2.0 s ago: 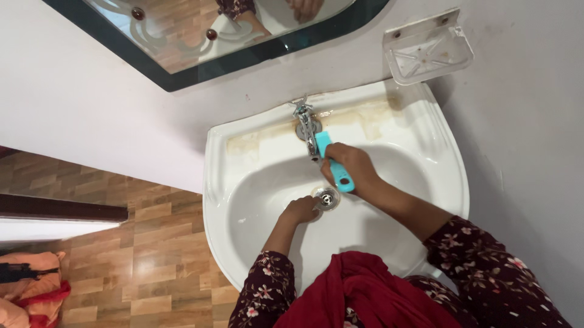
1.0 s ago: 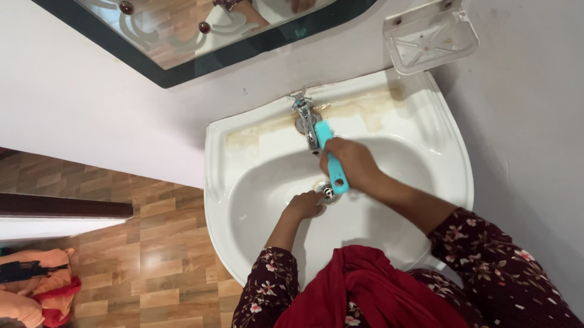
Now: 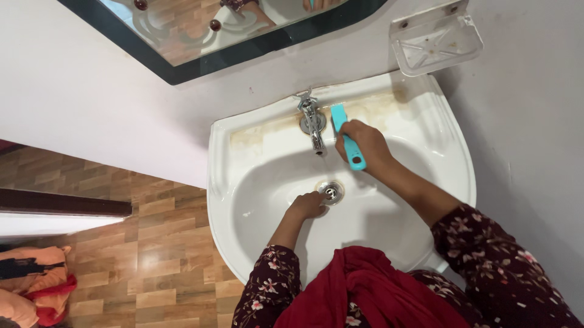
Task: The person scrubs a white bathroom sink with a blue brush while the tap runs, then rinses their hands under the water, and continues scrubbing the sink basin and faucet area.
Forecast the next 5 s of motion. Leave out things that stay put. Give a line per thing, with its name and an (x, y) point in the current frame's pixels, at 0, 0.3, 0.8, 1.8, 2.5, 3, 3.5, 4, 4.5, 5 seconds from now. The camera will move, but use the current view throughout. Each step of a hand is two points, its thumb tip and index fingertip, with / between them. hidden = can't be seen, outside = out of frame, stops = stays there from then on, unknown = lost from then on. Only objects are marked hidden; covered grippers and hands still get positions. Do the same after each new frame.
blue scrub brush: (348, 138) (341, 141) (339, 155) (342, 156) (340, 157) (348, 146) (348, 149) (350, 134) (354, 144) (352, 136)
right hand: (338, 142)/(340, 137) (336, 147)/(337, 142) (333, 155)/(335, 151) (338, 158)/(336, 152) (334, 158)/(333, 150) (335, 144)/(339, 143) (336, 144)/(339, 140) (335, 134)/(340, 130) (337, 140)/(342, 138) (337, 137)/(341, 132)

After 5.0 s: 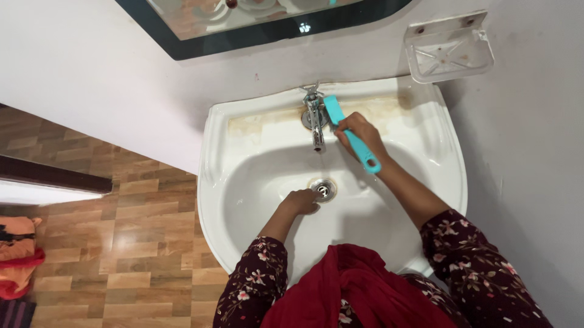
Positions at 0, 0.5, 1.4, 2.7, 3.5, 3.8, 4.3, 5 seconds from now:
blue scrub brush: (351, 135) (353, 147) (339, 149) (342, 143) (342, 141) (335, 157) (336, 158) (349, 141)
right hand: (336, 135)/(340, 130) (336, 144)/(341, 141) (327, 146)/(331, 146) (329, 140)/(333, 138) (331, 137)/(336, 136) (325, 152)/(330, 150) (325, 154)/(330, 153) (334, 141)/(340, 141)

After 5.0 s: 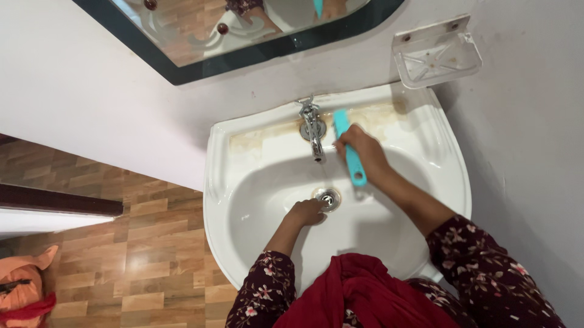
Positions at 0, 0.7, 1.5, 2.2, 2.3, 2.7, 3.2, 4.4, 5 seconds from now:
blue scrub brush: (349, 149) (344, 147) (335, 164) (340, 157) (332, 168) (336, 162) (346, 149) (365, 128) (367, 126)
right hand: (335, 150)/(340, 149) (331, 146)/(336, 145) (326, 159)/(329, 154) (329, 156)/(333, 153) (322, 162)/(327, 159) (326, 157)/(331, 156) (333, 144)/(338, 141) (352, 128)/(359, 127) (351, 127)/(358, 125)

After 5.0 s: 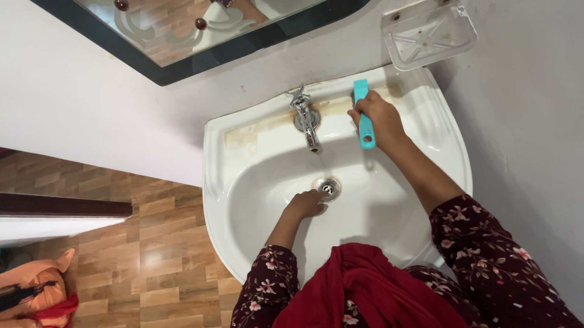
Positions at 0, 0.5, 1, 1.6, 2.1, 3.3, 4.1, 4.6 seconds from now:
blue scrub brush: (364, 114) (358, 122) (347, 132) (343, 135) (412, 99) (357, 126) (392, 100) (402, 98)
right hand: (347, 115)/(354, 113) (343, 124)/(350, 121) (331, 135)/(336, 129) (327, 138)/(334, 133) (395, 97)/(403, 99) (357, 128)/(358, 121) (387, 95)/(393, 88) (391, 93)/(396, 83)

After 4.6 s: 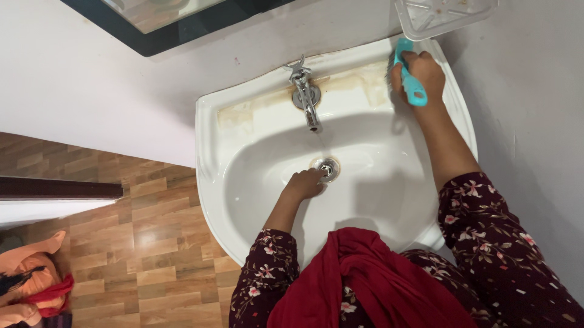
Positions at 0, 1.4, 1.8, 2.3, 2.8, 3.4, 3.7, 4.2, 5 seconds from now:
blue scrub brush: (408, 73) (372, 98) (367, 101) (352, 107) (360, 101) (345, 119) (350, 113) (362, 101) (375, 91)
right hand: (396, 68)/(401, 56) (357, 89)/(361, 73) (350, 93)/(350, 77) (341, 97)/(345, 92) (346, 92)/(350, 89) (341, 108)/(340, 107) (345, 111)/(345, 110) (355, 96)/(356, 98) (374, 86)/(375, 87)

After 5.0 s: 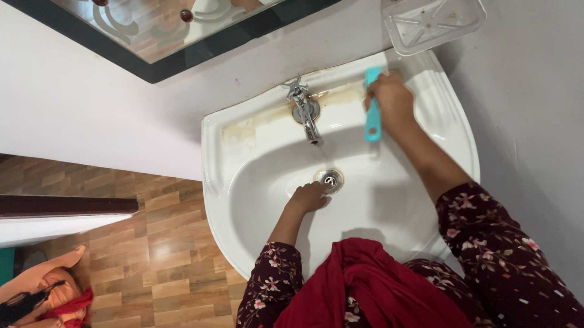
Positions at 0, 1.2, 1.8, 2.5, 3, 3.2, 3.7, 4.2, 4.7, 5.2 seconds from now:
blue scrub brush: (373, 104) (369, 120) (360, 116) (361, 117) (375, 107) (354, 132) (370, 112) (377, 105) (369, 109) (387, 94)
right hand: (372, 99)/(373, 101) (370, 115)/(376, 110) (362, 112)/(365, 111) (362, 116)/(365, 115) (372, 110)/(371, 107) (359, 122)/(360, 121) (369, 105)/(369, 101) (376, 99)/(375, 95) (365, 108)/(363, 107) (376, 97)/(374, 94)

